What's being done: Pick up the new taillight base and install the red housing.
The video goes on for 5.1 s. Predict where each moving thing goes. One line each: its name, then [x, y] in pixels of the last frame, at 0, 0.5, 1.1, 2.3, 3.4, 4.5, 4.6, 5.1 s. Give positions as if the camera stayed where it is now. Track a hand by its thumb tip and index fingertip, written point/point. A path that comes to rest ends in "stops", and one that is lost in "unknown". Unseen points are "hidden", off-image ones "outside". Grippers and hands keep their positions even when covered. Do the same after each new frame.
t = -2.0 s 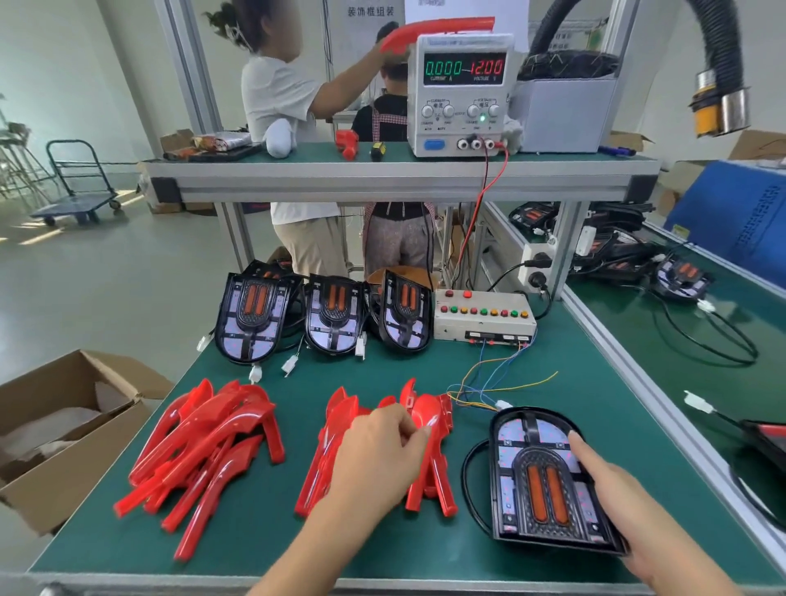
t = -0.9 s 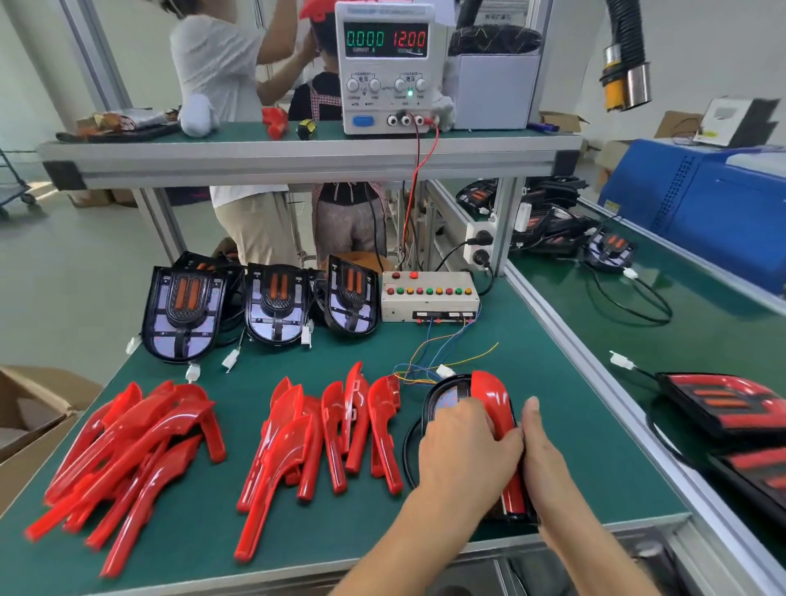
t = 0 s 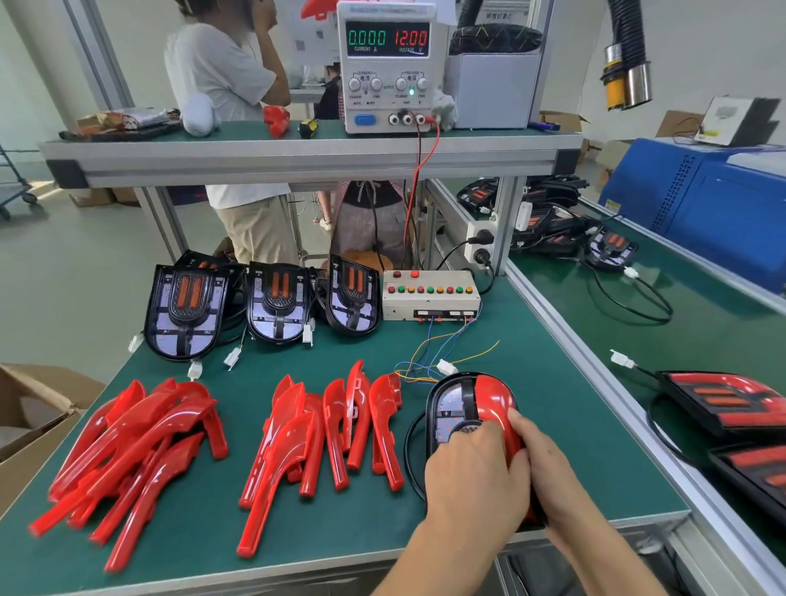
black taillight base with cable: [479, 450] [482, 453] [485, 458] [487, 462] [487, 437] [482, 398] [482, 398] [486, 403]
curved red housing piece: [506, 424] [511, 433] [511, 435] [513, 440] [512, 408] [489, 361] [490, 361] [493, 366]
left hand: [520, 445]/[498, 454] [439, 368]/[427, 346] [492, 420]/[496, 375] [493, 424]/[493, 385] [493, 378]/[486, 390] [460, 341]/[460, 361] [455, 339]/[460, 359] [445, 346]/[462, 358]
right hand: [504, 411]/[478, 436] [512, 406]/[470, 423] [506, 406]/[470, 417] [512, 410]/[473, 425] [501, 381]/[475, 392] [552, 369]/[514, 374] [548, 370]/[513, 376] [554, 373]/[517, 373]

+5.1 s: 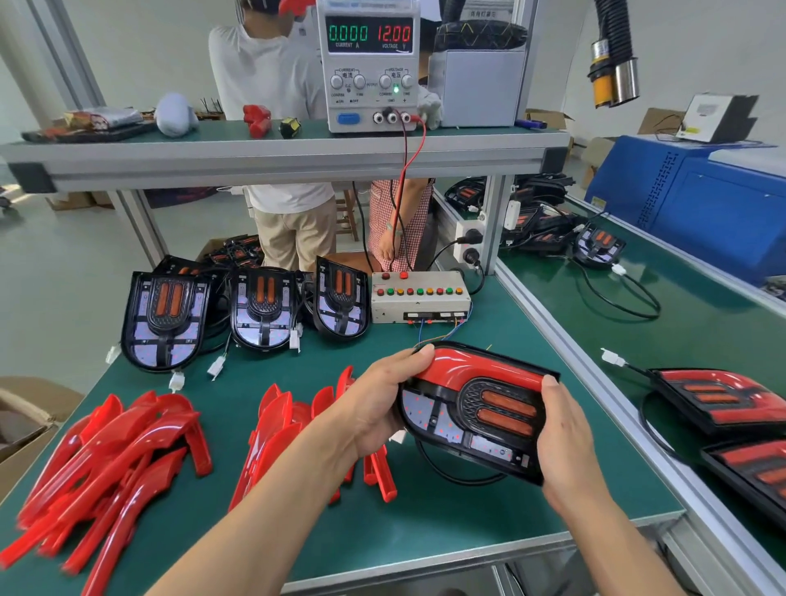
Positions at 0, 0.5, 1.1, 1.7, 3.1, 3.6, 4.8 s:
black taillight base with cable: [479, 409] [485, 405] [486, 410] [492, 414] [487, 437] [489, 440] [484, 427]
curved red housing piece: [485, 371] [490, 367] [491, 372] [495, 375] [492, 408] [491, 409] [496, 386]
left hand: [436, 352]/[453, 363] [430, 338]/[459, 365] [442, 367]/[457, 364] [449, 373]/[459, 372] [464, 390]/[467, 388] [462, 391]/[470, 388] [444, 376]/[454, 383]
right hand: [547, 376]/[509, 377] [555, 372]/[513, 378] [555, 376]/[516, 380] [555, 378]/[519, 379] [462, 372]/[455, 384] [462, 367]/[459, 394] [538, 394]/[508, 399]

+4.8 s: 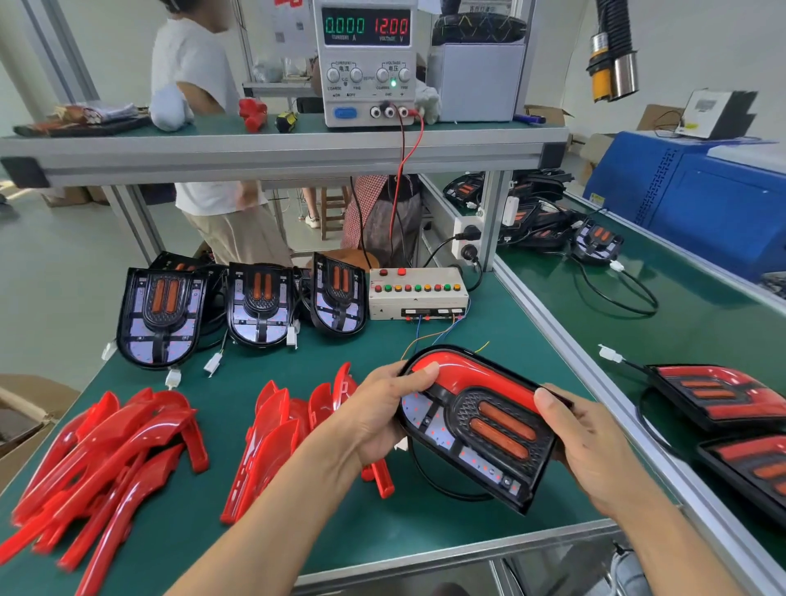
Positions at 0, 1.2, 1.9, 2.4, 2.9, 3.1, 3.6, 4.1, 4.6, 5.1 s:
black taillight base with cable: [481, 423] [498, 440] [499, 441] [497, 441] [502, 442] [501, 441] [498, 441] [504, 436] [494, 437] [493, 436]
curved red housing piece: [494, 382] [518, 421] [518, 418] [520, 421] [525, 427] [524, 427] [526, 429] [533, 424] [523, 425] [522, 425]
curved red housing piece: hidden hidden [85, 436] [287, 376] [465, 410] [467, 413] [463, 432] [468, 426] [458, 429] [458, 426]
left hand: [441, 372]/[451, 379] [327, 391]/[324, 405] [119, 451]/[107, 448] [294, 386]/[284, 390] [476, 411]/[459, 380] [481, 418]/[455, 377] [475, 434]/[448, 386] [482, 437]/[466, 420] [481, 438]/[450, 374] [464, 428]/[449, 378]
right hand: [535, 389]/[506, 395] [494, 415]/[485, 429] [496, 421]/[493, 435] [499, 407]/[483, 429] [508, 393]/[482, 416] [510, 393]/[483, 416] [511, 390]/[480, 417] [528, 394]/[494, 409] [510, 390]/[482, 408] [511, 390]/[480, 403]

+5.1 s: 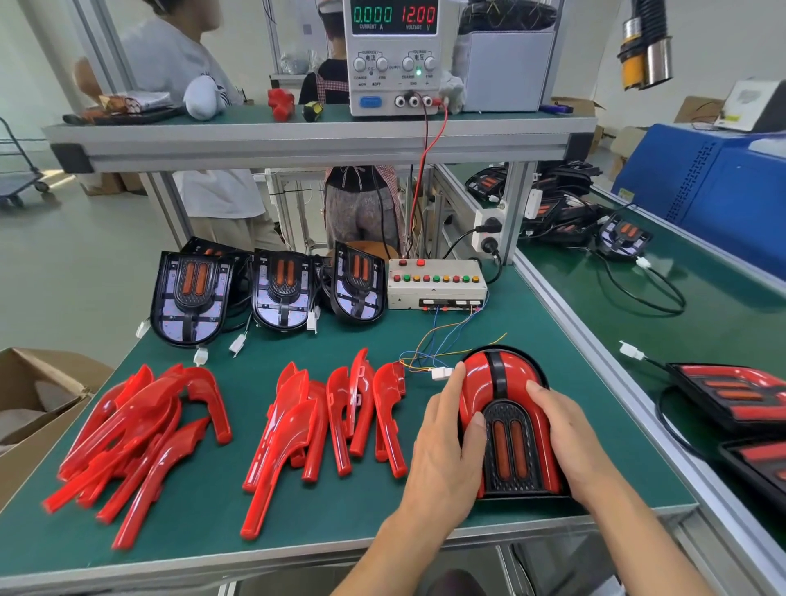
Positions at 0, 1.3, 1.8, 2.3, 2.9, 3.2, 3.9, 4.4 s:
left hand: [477, 415]/[464, 364] [478, 414]/[456, 365] [477, 415]/[460, 368] [473, 413]/[457, 369] [483, 419]/[445, 358] [483, 424]/[469, 401] stops
right hand: [526, 379]/[494, 392] [520, 378]/[489, 395] [519, 380]/[490, 394] [516, 377]/[486, 392] [526, 377]/[497, 393] [527, 376]/[497, 392] [473, 349]/[484, 351] [475, 348]/[486, 354]

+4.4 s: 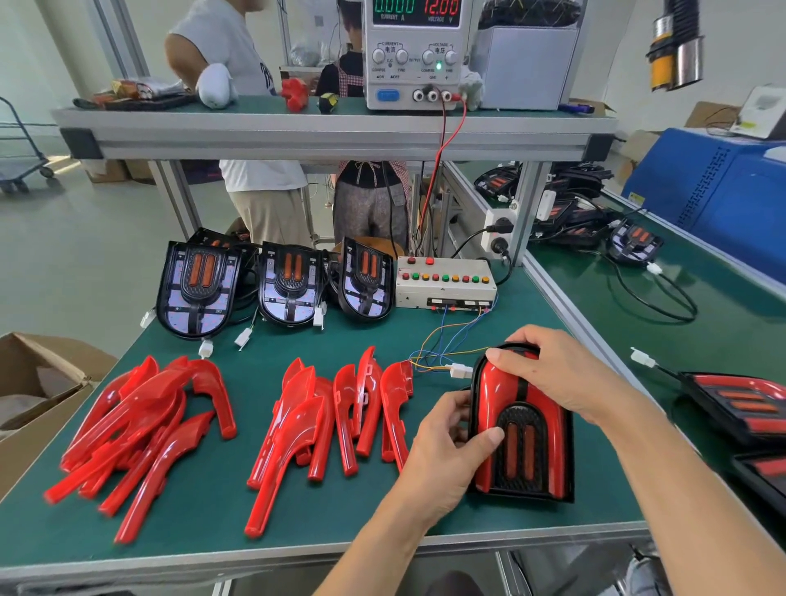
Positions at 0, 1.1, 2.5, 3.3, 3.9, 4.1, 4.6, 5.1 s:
black taillight base with cable: [522, 424] [525, 424] [533, 427] stops
left hand: [498, 430]/[485, 400] [500, 452]/[493, 420] [505, 379]/[505, 371] [508, 376]/[491, 358] [515, 370]/[521, 367] [511, 370]/[519, 365] [502, 384]/[503, 372] [509, 380]/[511, 373]
right hand: [489, 351]/[498, 357] [496, 349]/[501, 355] [499, 365]/[496, 363] [504, 361]/[495, 362] [505, 365]/[498, 368] [505, 366]/[500, 368] [520, 373]/[513, 355] [534, 381]/[527, 354]

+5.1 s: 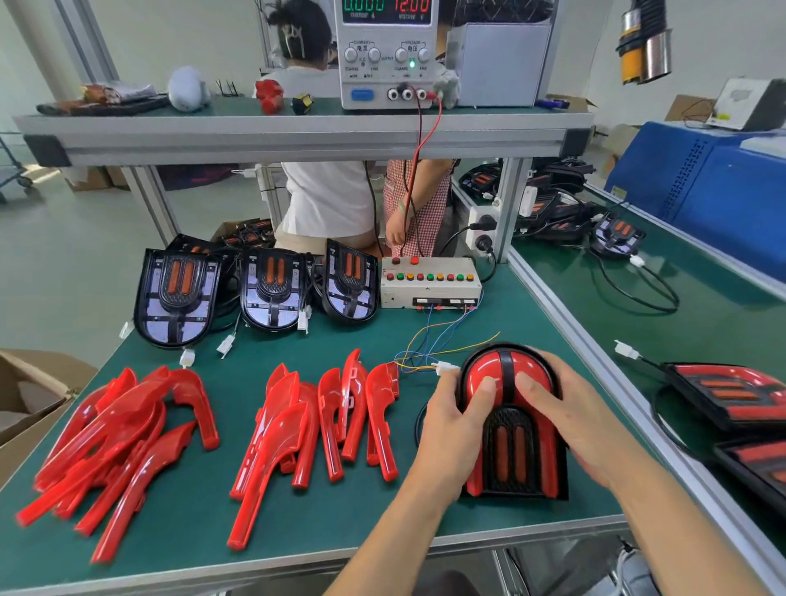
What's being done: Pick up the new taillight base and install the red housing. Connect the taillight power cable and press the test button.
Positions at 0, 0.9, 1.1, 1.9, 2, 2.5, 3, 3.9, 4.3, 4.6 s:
black taillight base with cable: [512, 423] [550, 424] [545, 424] [557, 414] stops
curved red housing piece: [544, 418] [584, 425] [581, 425] [579, 394] stops
curved red housing piece: [476, 409] [520, 400] [516, 399] [520, 412] [521, 413] [524, 421] hidden hidden hidden hidden
blue and yellow test wires with connector: [420, 353] [420, 353] [422, 355] [428, 354] [430, 354] [435, 345] [435, 345] [439, 347] [440, 355] [443, 358]
left hand: [491, 378]/[493, 371] [451, 390]/[461, 348] [449, 388]/[450, 376] [445, 367]/[439, 363] [445, 365]/[442, 362] [442, 351]/[445, 346] [441, 348]/[443, 346] [441, 364]/[451, 351] [450, 365]/[438, 361] [450, 369]/[437, 362]
right hand: [516, 378]/[509, 351] [554, 393]/[557, 409] [554, 387]/[560, 413] [454, 371]/[456, 376] [457, 367]/[457, 371] [466, 354]/[466, 357] [462, 355]/[461, 360] [461, 371]/[472, 364] [454, 378]/[466, 373] [455, 383]/[467, 376]

